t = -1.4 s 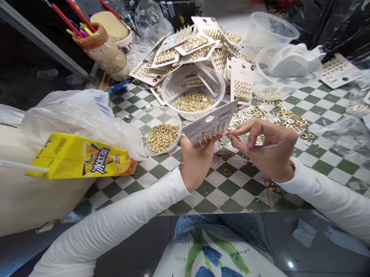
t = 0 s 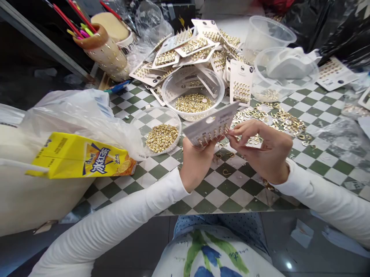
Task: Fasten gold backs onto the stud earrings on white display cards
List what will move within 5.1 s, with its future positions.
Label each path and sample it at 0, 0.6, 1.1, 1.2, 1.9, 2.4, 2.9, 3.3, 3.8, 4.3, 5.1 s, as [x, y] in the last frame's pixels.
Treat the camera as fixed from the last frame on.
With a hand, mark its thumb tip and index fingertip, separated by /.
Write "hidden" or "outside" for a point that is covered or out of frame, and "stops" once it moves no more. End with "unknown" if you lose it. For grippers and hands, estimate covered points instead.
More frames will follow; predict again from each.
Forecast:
white earring display card: [212, 125] [207, 121] [204, 120] [204, 120] [204, 121] [205, 120] [205, 122] [205, 123] [206, 124] [207, 125] [213, 126]
left hand: [224, 134]/[219, 128] [230, 137]/[225, 126] [230, 134]/[225, 123] [231, 135]/[225, 126] [230, 135]/[225, 125] [230, 135]/[224, 123] [229, 136]/[224, 131] [228, 135]/[222, 131] [228, 137]/[219, 123] [227, 136]/[220, 130] [226, 138]/[220, 132]
right hand: [231, 138]/[241, 148] [234, 138]/[228, 140] [234, 140]/[232, 141] [235, 140]/[232, 139] [235, 139]/[232, 137] [234, 139]/[233, 138] [234, 140]/[234, 140] [234, 141]/[232, 140] [234, 140]/[232, 140] [235, 140]/[231, 139] [241, 131]/[239, 127]

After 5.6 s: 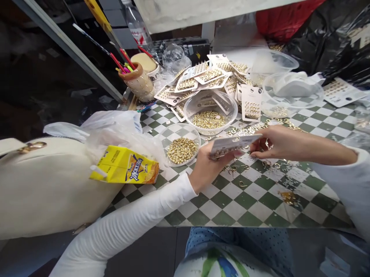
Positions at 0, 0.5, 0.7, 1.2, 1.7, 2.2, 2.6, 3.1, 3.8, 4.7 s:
white earring display card: [234, 145] [247, 170] [239, 167] [239, 167] [239, 169] [239, 172] [239, 174] [241, 175] [238, 168] [240, 171]
left hand: [243, 151]/[241, 146] [237, 160]/[248, 158] [237, 162]/[248, 164] [237, 163]/[239, 165] [239, 171]/[245, 171] [240, 172]/[245, 174] [238, 175]/[245, 176] [238, 173]/[246, 178] [239, 172]/[242, 170] [238, 170]/[243, 172]
right hand: [250, 155]/[253, 156] [250, 155]/[255, 157] [251, 144]/[253, 145] [250, 149]/[243, 140] [252, 149]/[246, 149] [258, 152]/[251, 154] [258, 152]/[252, 156] [256, 156]/[248, 161] [255, 151]/[240, 150] [250, 151]/[245, 145]

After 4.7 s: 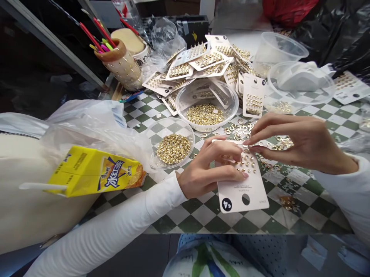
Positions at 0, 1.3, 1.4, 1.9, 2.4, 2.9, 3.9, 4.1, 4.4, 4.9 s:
white earring display card: [240, 178] [234, 168] [230, 165] [233, 169] stops
left hand: [238, 176]/[244, 179] [229, 156]/[243, 148] [227, 151]/[241, 137] [228, 154]/[241, 141] [229, 156]/[240, 148] [229, 156]/[242, 146] [228, 156]/[235, 140] [231, 156]/[233, 140] [232, 158]/[238, 140] [231, 158]/[238, 144]
right hand: [253, 154]/[247, 148] [244, 150]/[243, 147] [243, 150]/[242, 146] [241, 152]/[256, 151] [241, 148]/[255, 151] [241, 148]/[254, 151] [242, 148]/[234, 139] [241, 147]/[232, 141] [248, 142]/[235, 139] [250, 141]/[236, 143]

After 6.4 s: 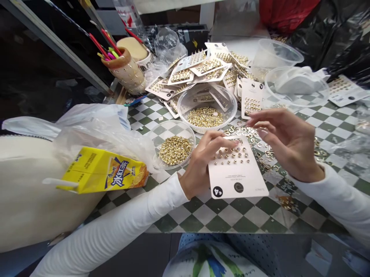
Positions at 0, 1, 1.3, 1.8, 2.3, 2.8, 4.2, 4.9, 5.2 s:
white earring display card: [236, 168] [216, 141] [215, 141] [220, 133] [223, 136] [225, 136] [224, 135] [230, 138] [227, 136]
left hand: [236, 164]/[237, 148] [231, 146]/[231, 144] [232, 146]/[233, 146] [245, 158]/[235, 165] [230, 158]/[225, 167] [227, 156]/[223, 164] [226, 155]/[222, 158] [226, 153]/[225, 159] [227, 151]/[224, 154]
right hand: [257, 132]/[252, 116] [239, 146]/[241, 150] [237, 146]/[238, 152] [237, 147]/[239, 150] [237, 152]/[237, 153] [237, 153]/[235, 154] [239, 152]/[234, 154] [239, 156]/[240, 156] [239, 156]/[240, 158]

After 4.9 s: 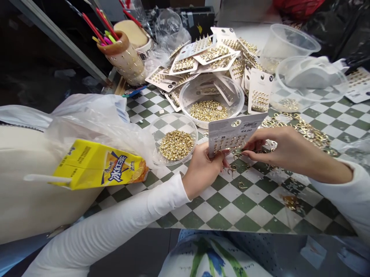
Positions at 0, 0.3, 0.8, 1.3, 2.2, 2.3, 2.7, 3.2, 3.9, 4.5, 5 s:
white earring display card: [235, 134] [231, 132] [228, 129] [228, 128] [215, 124] [215, 124] [215, 124] [215, 124] [222, 126] [225, 127] [226, 127]
left hand: [230, 150]/[229, 156] [231, 148]/[227, 151] [230, 147]/[226, 147] [226, 146]/[225, 137] [225, 141]/[214, 132] [225, 141]/[214, 132] [226, 141]/[214, 131] [225, 141]/[214, 134] [230, 144]/[219, 129] stops
right hand: [244, 153]/[245, 153] [243, 153]/[244, 155] [249, 147]/[248, 145] [249, 142]/[252, 139] [245, 155]/[234, 154] [246, 153]/[234, 151] [247, 152]/[232, 151] [236, 151]/[233, 148] [239, 143]/[235, 143] [237, 143]/[232, 145] [235, 143]/[234, 145]

